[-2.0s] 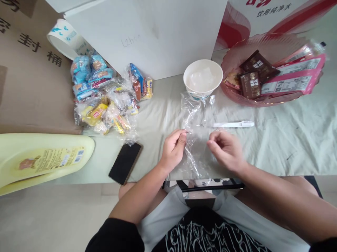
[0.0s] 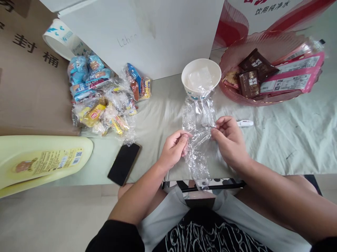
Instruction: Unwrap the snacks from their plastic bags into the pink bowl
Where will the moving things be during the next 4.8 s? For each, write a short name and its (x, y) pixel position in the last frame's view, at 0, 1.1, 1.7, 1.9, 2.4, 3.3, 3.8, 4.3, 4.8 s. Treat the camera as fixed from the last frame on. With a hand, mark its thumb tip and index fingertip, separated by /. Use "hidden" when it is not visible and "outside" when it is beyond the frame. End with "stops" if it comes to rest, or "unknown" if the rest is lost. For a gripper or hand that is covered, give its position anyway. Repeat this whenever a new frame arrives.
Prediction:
clear plastic bag: (199, 140) (200, 143) (193, 138) (195, 139) (192, 139) (194, 138) (196, 139) (193, 138) (191, 138)
left hand: (189, 134)/(191, 138) (194, 137)/(192, 144) (191, 138)/(192, 143) (192, 140)/(192, 145) (187, 135)/(188, 141) (188, 133)/(187, 139) (188, 133)/(187, 139) (182, 131)/(183, 136) (179, 129)/(181, 135)
right hand: (211, 129)/(218, 125) (199, 141)/(207, 139) (193, 150)/(201, 141) (199, 150)/(200, 140) (196, 140)/(204, 139) (199, 140)/(208, 139) (202, 138)/(210, 136) (196, 147)/(202, 139) (195, 146)/(202, 143)

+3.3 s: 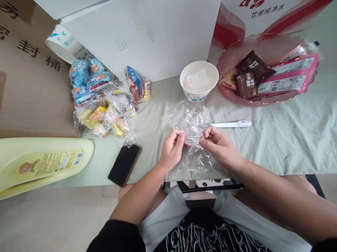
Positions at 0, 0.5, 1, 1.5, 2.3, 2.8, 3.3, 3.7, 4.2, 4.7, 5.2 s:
clear plastic bag: (193, 139) (194, 140) (191, 139) (190, 138) (189, 143) (187, 144) (193, 148) (194, 146) (194, 140) (193, 137) (193, 143)
left hand: (186, 133)/(186, 139) (186, 134)/(186, 139) (181, 132)/(182, 137) (178, 130)/(180, 135) (181, 134)/(182, 141) (182, 135)/(182, 142) (186, 141)/(183, 149) (185, 136)/(193, 140) (187, 136)/(183, 127) (181, 135)/(185, 129) (187, 149)/(185, 152)
right hand: (197, 140)/(206, 139) (200, 139)/(208, 136) (194, 148)/(201, 140) (194, 146)/(200, 143) (201, 140)/(204, 137) (198, 143)/(197, 130) (195, 145)/(199, 122) (197, 142)/(203, 114) (198, 136)/(211, 109) (200, 135)/(216, 109) (197, 158)/(193, 149)

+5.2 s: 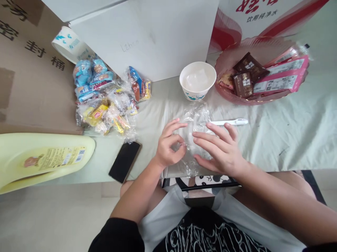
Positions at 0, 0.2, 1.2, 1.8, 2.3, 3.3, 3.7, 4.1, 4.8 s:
clear plastic bag: (191, 139) (192, 146) (193, 137) (198, 141) (196, 130) (181, 111) (191, 92) (197, 80) (197, 80)
clear plastic bag: (119, 121) (119, 121) (119, 121) (119, 121) (119, 121) (119, 121) hidden hidden (103, 124)
pair of yellow snack bars: (121, 123) (121, 123) (121, 123) (121, 123) (121, 123) (121, 123) hidden hidden (105, 127)
left hand: (185, 144)/(184, 147) (186, 144)/(182, 149) (188, 134)/(186, 135) (177, 129)/(180, 142) (170, 128)/(167, 130) (185, 107)/(174, 117) unknown
right hand: (196, 154)/(191, 144) (201, 147)/(198, 149) (195, 142)/(193, 135) (213, 123)/(205, 140) (203, 133)/(206, 133) (223, 115)/(217, 121) (225, 114)/(221, 120) (221, 117)/(216, 123) (204, 131)/(202, 135)

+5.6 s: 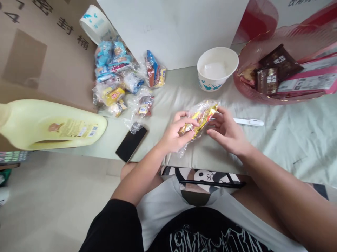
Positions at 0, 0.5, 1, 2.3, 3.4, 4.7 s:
clear plastic bag: (196, 124) (200, 133) (191, 137) (195, 119) (197, 115) (197, 118)
pair of yellow snack bars: (199, 120) (204, 131) (195, 127) (198, 119) (199, 116) (205, 118)
white utility knife: (244, 122) (244, 122) (244, 122) (230, 119) (211, 127) (249, 109)
left hand: (194, 133)/(195, 128) (195, 121)/(198, 110) (197, 119)/(197, 112) (196, 121)/(195, 115) (200, 119)/(188, 109) (173, 108)/(169, 104)
right hand: (206, 131)/(209, 108) (203, 128)/(201, 113) (195, 143)/(188, 136) (226, 118)/(227, 114) (204, 126)/(210, 138) (230, 124)/(226, 119)

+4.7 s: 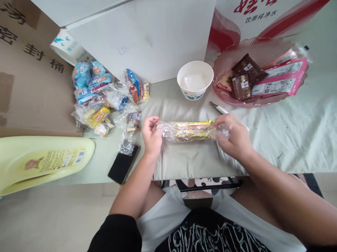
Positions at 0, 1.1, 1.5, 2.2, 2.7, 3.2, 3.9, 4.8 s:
clear plastic bag: (185, 131) (188, 128) (189, 129) (187, 135) (185, 130) (187, 141) (174, 128) (194, 134)
pair of yellow snack bars: (193, 130) (191, 127) (192, 128) (193, 135) (190, 136) (196, 131) (193, 137) (262, 79)
left hand: (162, 123)/(157, 119) (167, 127)/(168, 129) (172, 131)/(173, 134) (175, 130)/(176, 133) (168, 125)/(168, 130) (179, 134)/(173, 140) (146, 116)/(144, 122) (161, 116)/(156, 125)
right hand: (217, 132)/(212, 129) (213, 132)/(207, 134) (219, 129)/(208, 134) (209, 138)/(205, 139) (201, 144)/(191, 138) (196, 144)/(185, 138) (198, 139)/(193, 127) (244, 92)/(279, 69)

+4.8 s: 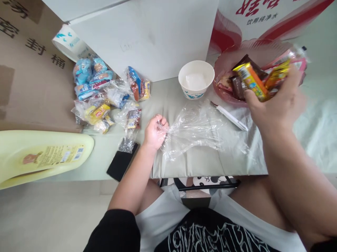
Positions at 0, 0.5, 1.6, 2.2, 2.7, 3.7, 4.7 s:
clear plastic bag: (194, 133) (189, 122) (192, 126) (196, 123) (195, 127) (193, 123) (196, 121)
pair of yellow snack bars: (262, 80) (232, 91) stops
left hand: (161, 114)/(157, 123) (161, 115)/(157, 122) (183, 149)/(180, 134) (168, 135)/(169, 130) (162, 132)/(164, 134) (162, 124)/(159, 134) (171, 131)/(173, 132)
right hand: (243, 92)/(278, 71) (228, 117)/(232, 96) (211, 127)/(222, 131) (213, 122)/(221, 124) (212, 134)/(215, 129) (211, 123)/(215, 128) (212, 124)/(213, 123)

